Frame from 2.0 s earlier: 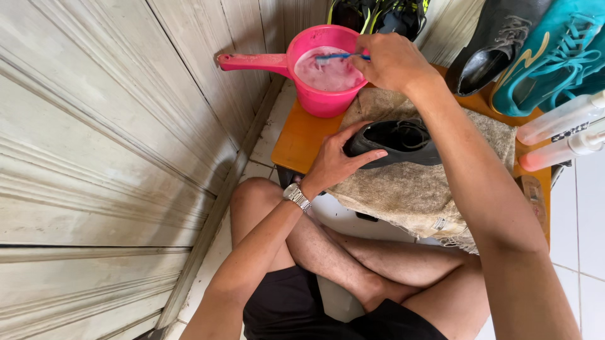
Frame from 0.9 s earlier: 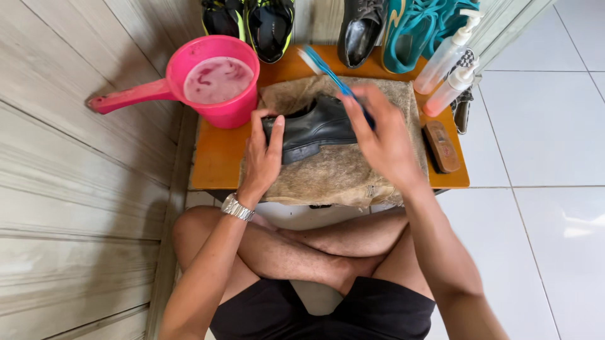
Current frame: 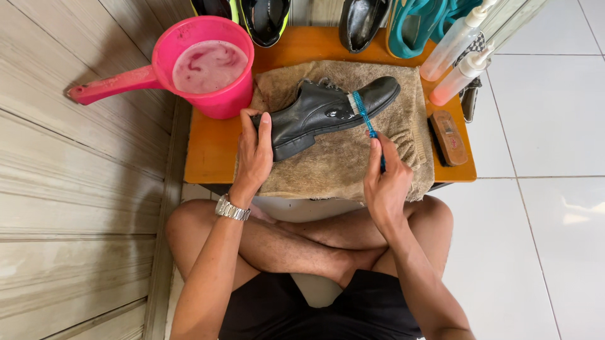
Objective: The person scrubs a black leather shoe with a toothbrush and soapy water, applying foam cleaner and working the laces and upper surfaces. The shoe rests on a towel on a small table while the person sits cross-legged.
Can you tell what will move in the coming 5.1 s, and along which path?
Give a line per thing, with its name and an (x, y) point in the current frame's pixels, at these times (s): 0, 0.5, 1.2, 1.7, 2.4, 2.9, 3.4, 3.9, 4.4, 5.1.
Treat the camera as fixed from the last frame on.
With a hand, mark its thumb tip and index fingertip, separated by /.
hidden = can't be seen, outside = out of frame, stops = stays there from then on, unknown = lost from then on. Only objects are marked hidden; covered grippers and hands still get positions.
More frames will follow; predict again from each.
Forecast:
black leather shoe: (323, 111) (323, 111) (320, 110) (321, 108) (323, 106) (323, 106) (329, 106) (340, 99) stops
blue toothbrush: (370, 128) (345, 119) (343, 117) (341, 130) (335, 150) (314, 144) (313, 145) (318, 147) (314, 145) (316, 150)
left hand: (263, 116)/(263, 114) (262, 117)/(264, 115) (263, 117)/(262, 112) (258, 116)/(262, 114) (255, 114)/(254, 107) (254, 116)/(264, 115) (259, 120)/(267, 128) (271, 107)/(274, 100) (270, 121)/(288, 119) (271, 121)/(286, 125)
right hand: (378, 144)/(373, 134) (349, 132)/(350, 125) (346, 130)/(345, 128) (342, 143)/(346, 134) (337, 163)/(337, 152) (313, 156)/(312, 147) (316, 156)/(312, 148) (320, 160)/(317, 153) (317, 156)/(316, 148) (321, 161)/(324, 152)

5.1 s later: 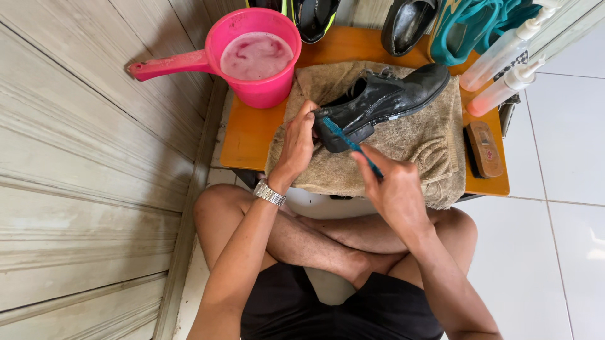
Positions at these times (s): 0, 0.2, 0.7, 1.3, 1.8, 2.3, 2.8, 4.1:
blue toothbrush: (354, 145) (350, 145) (354, 156) (385, 150) (391, 144) (394, 137) (393, 138) (366, 155)
right hand: (357, 156)/(361, 148) (354, 153)/(352, 146) (356, 168)/(353, 155) (385, 162)/(384, 150) (392, 154)/(386, 147) (396, 148)/(391, 141) (395, 148)/(389, 141) (366, 167)/(364, 157)

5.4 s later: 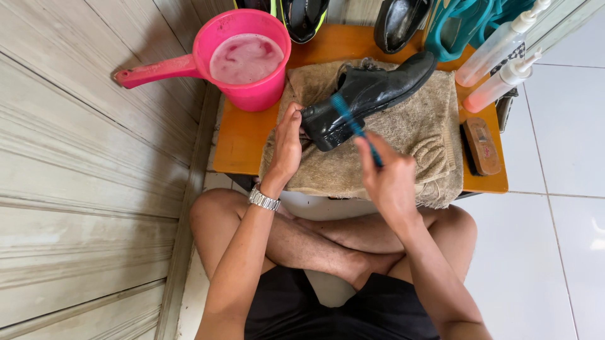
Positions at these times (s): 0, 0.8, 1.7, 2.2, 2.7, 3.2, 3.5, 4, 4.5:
black leather shoe: (367, 95) (369, 94) (364, 121) stops
blue toothbrush: (357, 130) (354, 138) (436, 151) (426, 142) (408, 147) (403, 145) (402, 153) stops
small pump bottle with pink liquid: (497, 86) (497, 86) (497, 86) (497, 86) (506, 75) (512, 103) (433, 159) stops
left hand: (296, 115)/(309, 121) (298, 115)/(308, 124) (320, 139)/(327, 115) (436, 151)/(439, 151) (423, 152)/(414, 152) (404, 150)/(410, 153) (400, 157)/(411, 163) stops
right hand: (356, 143)/(356, 139) (351, 149)/(355, 144) (442, 165)/(428, 162) (432, 163)/(417, 170) (494, 68)/(551, 41) (514, 93)/(565, 71) (434, 153)/(451, 124) (425, 164)/(437, 138) (428, 157)/(439, 134)

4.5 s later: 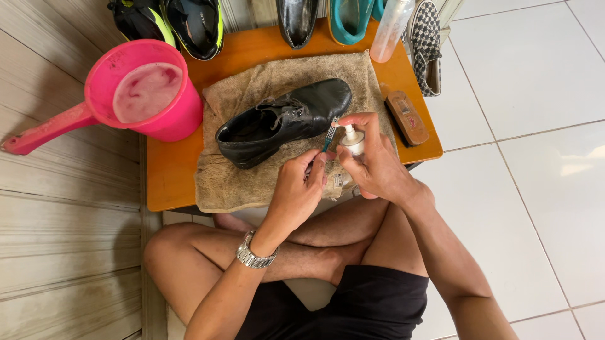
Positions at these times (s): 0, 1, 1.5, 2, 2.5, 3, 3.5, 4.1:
black leather shoe: (284, 122) (284, 122) (284, 122) (284, 122) (284, 122) (284, 122) (284, 122) (279, 108)
blue toothbrush: (323, 152) (331, 157) (334, 165) (336, 162) (315, 106) (174, 64) (175, 79) (161, 47)
small pump bottle with pink liquid: (354, 147) (409, 48) stops
left hand: (320, 157)/(335, 158) (336, 151)/(348, 157) (342, 146)/(350, 157) (339, 146)/(350, 148) (237, 175)/(213, 158) (240, 184)/(212, 164) (245, 159)/(235, 141) (223, 128)/(220, 125)
right hand: (341, 148)/(344, 123) (401, 42)/(429, 12) (415, 62)/(459, 45) (337, 169)/(323, 175) (328, 121)/(315, 127) (171, 64)/(176, 56) (170, 77)/(185, 83) (151, 32)/(155, 64)

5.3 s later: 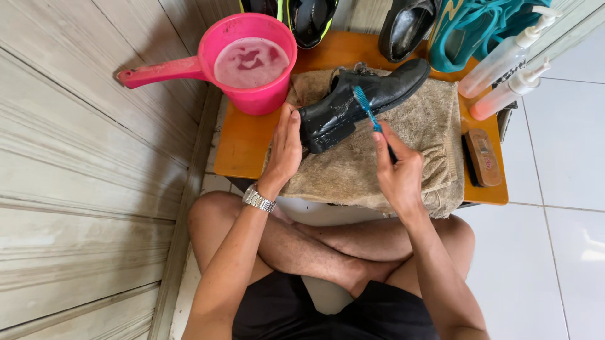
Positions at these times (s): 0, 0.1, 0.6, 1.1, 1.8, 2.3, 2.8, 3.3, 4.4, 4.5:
blue toothbrush: (376, 126) (355, 139) (349, 140) (334, 138) (346, 153) (353, 143) (344, 132) (342, 163) (337, 135) (327, 146)
left hand: (293, 113)/(304, 119) (292, 117)/(303, 115) (292, 117)/(301, 125) (294, 117)/(304, 124) (293, 118)/(297, 101) (290, 118)/(297, 105) (289, 118)/(305, 119) (290, 115)/(297, 103) stops
right hand: (371, 140)/(367, 123) (372, 138)/(366, 122) (350, 150)/(345, 138) (337, 148)/(334, 140) (349, 164)/(345, 159) (356, 156)/(358, 145) (349, 140)/(354, 132) (345, 174)/(350, 162) (339, 145)/(345, 134) (330, 153)/(335, 144)

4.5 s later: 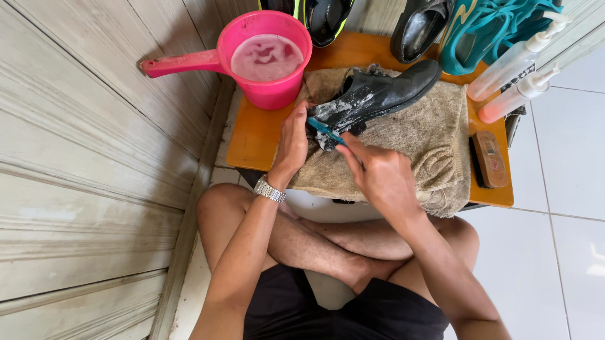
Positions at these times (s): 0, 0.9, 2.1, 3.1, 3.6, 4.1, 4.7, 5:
blue toothbrush: (338, 140) (384, 112) (386, 131) (361, 157) (348, 161) (341, 137) (334, 135) (336, 142)
left hand: (301, 110)/(307, 100) (308, 112)/(309, 101) (303, 109)/(307, 117) stops
right hand: (341, 147)/(346, 139) (383, 123)/(384, 115) (383, 140)/(386, 129) (362, 168)/(361, 158) (347, 174)/(347, 162) (340, 150)/(344, 143) (337, 143)/(342, 137) (339, 153)/(342, 147)

